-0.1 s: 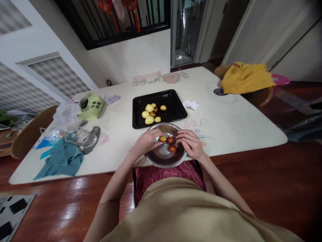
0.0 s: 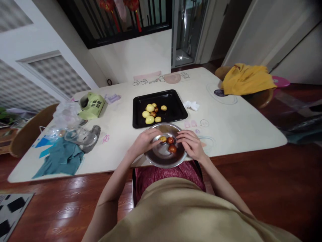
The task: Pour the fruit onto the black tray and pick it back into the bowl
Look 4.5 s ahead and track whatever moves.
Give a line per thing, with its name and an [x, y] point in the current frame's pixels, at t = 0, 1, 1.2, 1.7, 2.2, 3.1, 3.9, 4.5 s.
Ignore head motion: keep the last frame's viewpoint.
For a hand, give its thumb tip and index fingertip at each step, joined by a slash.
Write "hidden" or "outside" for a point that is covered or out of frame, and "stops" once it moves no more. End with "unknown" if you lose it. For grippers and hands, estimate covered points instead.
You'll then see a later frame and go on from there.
yellow jujube with brown spots: [164, 108] [164, 108] [167, 109] [163, 144] [163, 149] stops
large yellow passion fruit: [150, 108] [150, 108] [150, 108] [150, 108] [150, 108] [150, 108] [142, 110] [140, 110]
left hand: [162, 141]/[163, 137] [152, 146]/[161, 141] [152, 145]/[160, 141] [150, 147]/[160, 140] [150, 146]/[159, 139] [147, 142]/[157, 137] [148, 111]/[147, 110] [156, 116]/[156, 112]
right hand: [182, 142]/[176, 144] [166, 111]/[162, 108] [168, 112]/[165, 109] [165, 147]/[159, 145] [168, 151]/[162, 150] [182, 137]/[177, 136] [185, 137]/[177, 135] [185, 137]/[177, 136]

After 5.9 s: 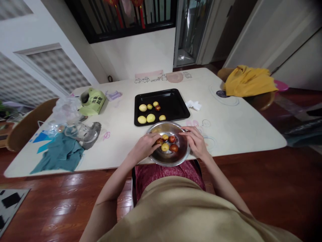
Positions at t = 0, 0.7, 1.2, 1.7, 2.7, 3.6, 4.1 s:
small yellow jujube: [163, 118] [163, 118] [163, 118] [162, 118] [169, 130] [171, 135] [170, 134]
left hand: [161, 144]/[164, 139] [160, 142]/[162, 141] [157, 145]/[164, 143] [157, 144]/[164, 144] [156, 144]/[164, 144] [155, 142]/[163, 140] [151, 109]/[151, 104]
right hand: [187, 136]/[179, 135] [188, 136]/[179, 135] [184, 130]/[178, 130] [164, 118]/[159, 120] [171, 134]/[165, 131] [175, 136]/[169, 134] [183, 142]/[175, 139]

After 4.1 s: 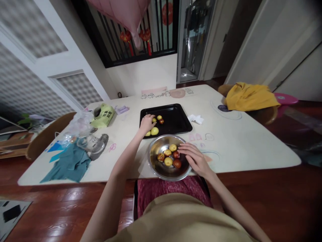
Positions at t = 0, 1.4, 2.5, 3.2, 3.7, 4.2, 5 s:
small yellow-green jujube: [154, 120] [161, 150] hidden hidden hidden hidden [158, 149]
dark red jujube: [162, 122] [162, 122] [162, 122] [166, 122] [172, 151] [179, 155] [178, 159]
left hand: [155, 122]/[155, 117] [161, 153]/[165, 145] [159, 159]/[168, 156] [159, 159]/[168, 157] stops
right hand: [185, 156]/[177, 152] [186, 155]/[178, 154] [168, 126]/[162, 124] [167, 125]/[164, 122] [173, 155]/[169, 150] [183, 156]/[176, 154] [177, 161]/[175, 159]

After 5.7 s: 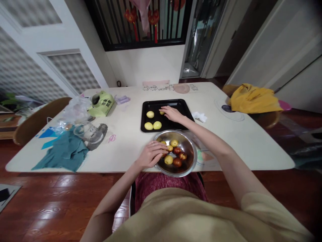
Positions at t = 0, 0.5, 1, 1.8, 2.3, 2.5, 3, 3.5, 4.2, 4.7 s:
small yellow jujube: [162, 112] [169, 117] [175, 150] [174, 154] stops
large yellow passion fruit: [149, 126] [149, 126] [149, 126] [149, 126] [149, 126] [149, 126] [149, 126] [149, 126] [172, 143] [175, 146]
left hand: [162, 155]/[170, 154] [163, 155]/[170, 155] [162, 155]/[170, 154] [162, 155]/[170, 154] [154, 133]/[159, 130] [149, 122]/[150, 116] [152, 127]/[150, 120] [151, 128]/[151, 122] [174, 151]/[175, 140] [179, 154]/[180, 144]
right hand: [165, 114]/[159, 111] [169, 120]/[166, 117] [175, 154]/[169, 150] [176, 153]/[171, 156] [191, 152]/[182, 148] stops

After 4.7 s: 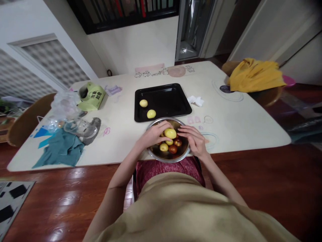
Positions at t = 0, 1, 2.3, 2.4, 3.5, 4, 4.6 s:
large yellow passion fruit: [151, 114] [152, 114] [160, 138] [160, 139] [163, 141] stops
large yellow passion fruit: [143, 103] [143, 103] [143, 103] [143, 103] [144, 104] [158, 120] [176, 144]
left hand: [174, 141]/[175, 131] [153, 116]/[153, 108] [164, 142]/[160, 134] [165, 143]/[161, 134] [145, 109]/[147, 102] [160, 124]/[159, 115] [180, 149]/[178, 141]
right hand: [188, 137]/[177, 135] [188, 137]/[177, 135] [181, 150]/[170, 138] [181, 149]/[170, 138] [184, 147]/[174, 138] [186, 144]/[175, 136] [191, 143]/[178, 135]

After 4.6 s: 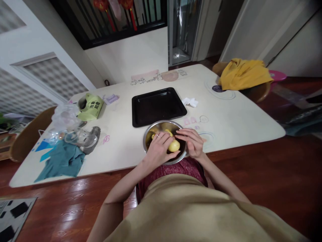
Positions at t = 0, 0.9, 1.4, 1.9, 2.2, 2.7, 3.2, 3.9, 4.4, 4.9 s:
left hand: [179, 150]/[176, 142] [178, 152]/[180, 140] [177, 149]/[175, 139] [173, 151]/[172, 131] [174, 151]/[171, 130] [173, 151]/[168, 129] [167, 146]/[173, 135] [165, 139]/[171, 131] [146, 135]/[155, 131] [148, 138]/[156, 134]
right hand: [188, 143]/[175, 137] [188, 142]/[176, 136] [187, 143]/[175, 138] [182, 148]/[171, 140] [182, 148]/[171, 140] [183, 148]/[172, 140] [177, 145]/[172, 142] [169, 147]/[169, 137] [180, 137]/[176, 135] [184, 134]/[176, 136]

